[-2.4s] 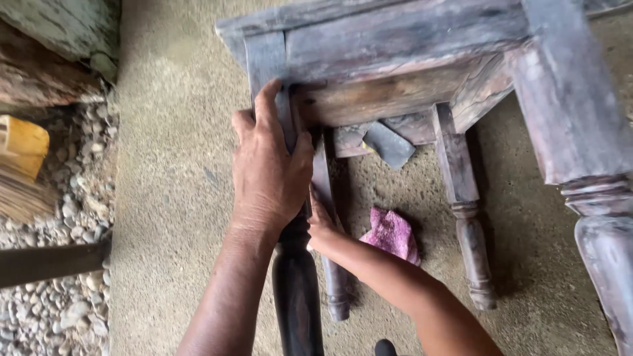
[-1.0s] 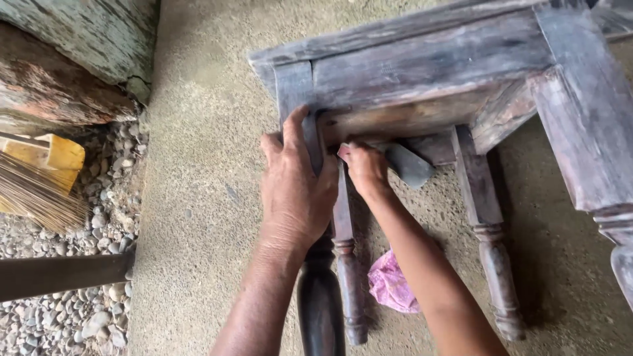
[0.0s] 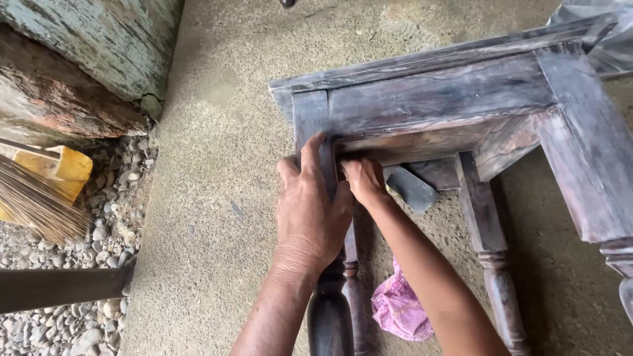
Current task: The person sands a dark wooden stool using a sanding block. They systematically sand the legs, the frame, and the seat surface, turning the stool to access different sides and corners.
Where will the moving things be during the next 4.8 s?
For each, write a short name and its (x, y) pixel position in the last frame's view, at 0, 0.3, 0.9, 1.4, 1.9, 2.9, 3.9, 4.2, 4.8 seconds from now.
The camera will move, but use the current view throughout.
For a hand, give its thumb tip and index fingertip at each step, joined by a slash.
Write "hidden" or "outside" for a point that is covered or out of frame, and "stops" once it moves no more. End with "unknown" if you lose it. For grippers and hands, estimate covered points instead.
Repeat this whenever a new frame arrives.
reddish-pink sandpaper piece: hidden hidden (349, 179) (361, 193) hidden hidden hidden (343, 162) (344, 186)
right hand: (346, 171)/(348, 172) (356, 177)/(350, 175) (361, 185)/(349, 180) (365, 189)/(379, 182) (357, 195)/(354, 185) (350, 172)/(347, 174) (352, 164)/(350, 160) (348, 168)/(348, 168) (338, 173)/(347, 164)

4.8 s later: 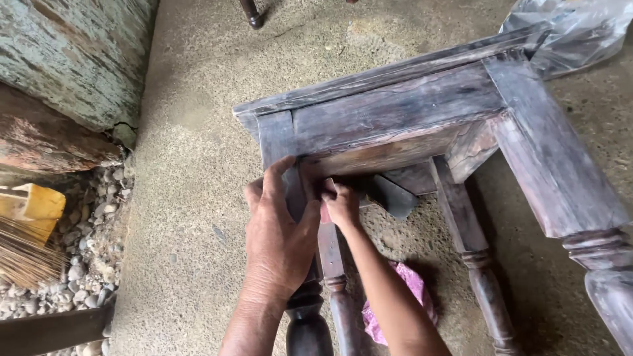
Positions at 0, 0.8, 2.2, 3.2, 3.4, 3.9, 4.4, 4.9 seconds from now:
reddish-pink sandpaper piece: (325, 207) hidden hidden hidden hidden (348, 200) (332, 195) (322, 190)
left hand: (317, 202)/(287, 157) (321, 205)/(291, 155) (316, 204)/(290, 154) (317, 202)/(292, 149) stops
right hand: (319, 194)/(328, 184) (320, 192)/(316, 190) (335, 207)/(334, 208) (340, 230)/(344, 236) (338, 209)/(332, 210) (345, 192)/(345, 185) (334, 185)/(329, 193) (323, 194)/(321, 191)

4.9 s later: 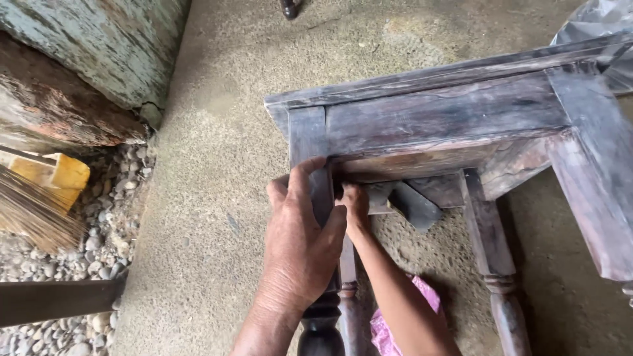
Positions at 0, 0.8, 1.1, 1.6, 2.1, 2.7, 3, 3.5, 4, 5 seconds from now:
reddish-pink sandpaper piece: (345, 188) (342, 176) (331, 188) (369, 196) (352, 191) (351, 205) (352, 245) (321, 294) outside outside
pink patterned cloth: (396, 321) (396, 321) (396, 321) (396, 321) (396, 321) (396, 321) (396, 321) (396, 321) (378, 342) (323, 246)
left hand: (339, 207)/(315, 152) (333, 205)/(311, 161) (323, 205)/(303, 160) (330, 204)/(305, 158) (327, 207)/(303, 160) (327, 205)/(305, 161) (327, 210)/(305, 164) (328, 201)/(309, 154) (325, 201)/(307, 154) (314, 206)/(293, 161)
right hand: (340, 190)/(338, 187) (321, 182)/(318, 173) (327, 187)/(326, 179) (378, 188)/(376, 193) (366, 189)/(365, 187) (359, 195)/(364, 206) (356, 214)/(362, 221) (329, 307)/(325, 296) (402, 306)/(404, 296) (324, 253)/(325, 254)

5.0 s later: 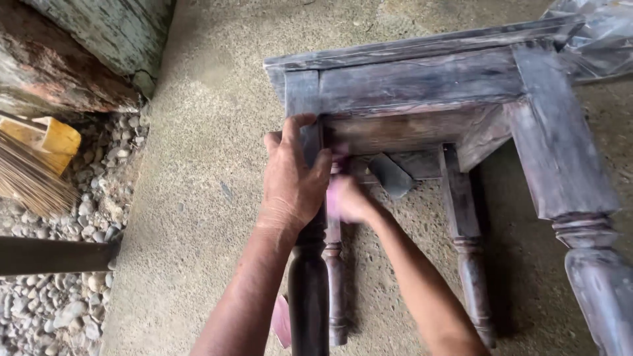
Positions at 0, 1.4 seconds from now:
pink patterned cloth: (335, 188) (419, 255)
dark gray sanding block: (391, 175) (349, 154)
right hand: (329, 217)/(330, 219) (332, 174)/(331, 159)

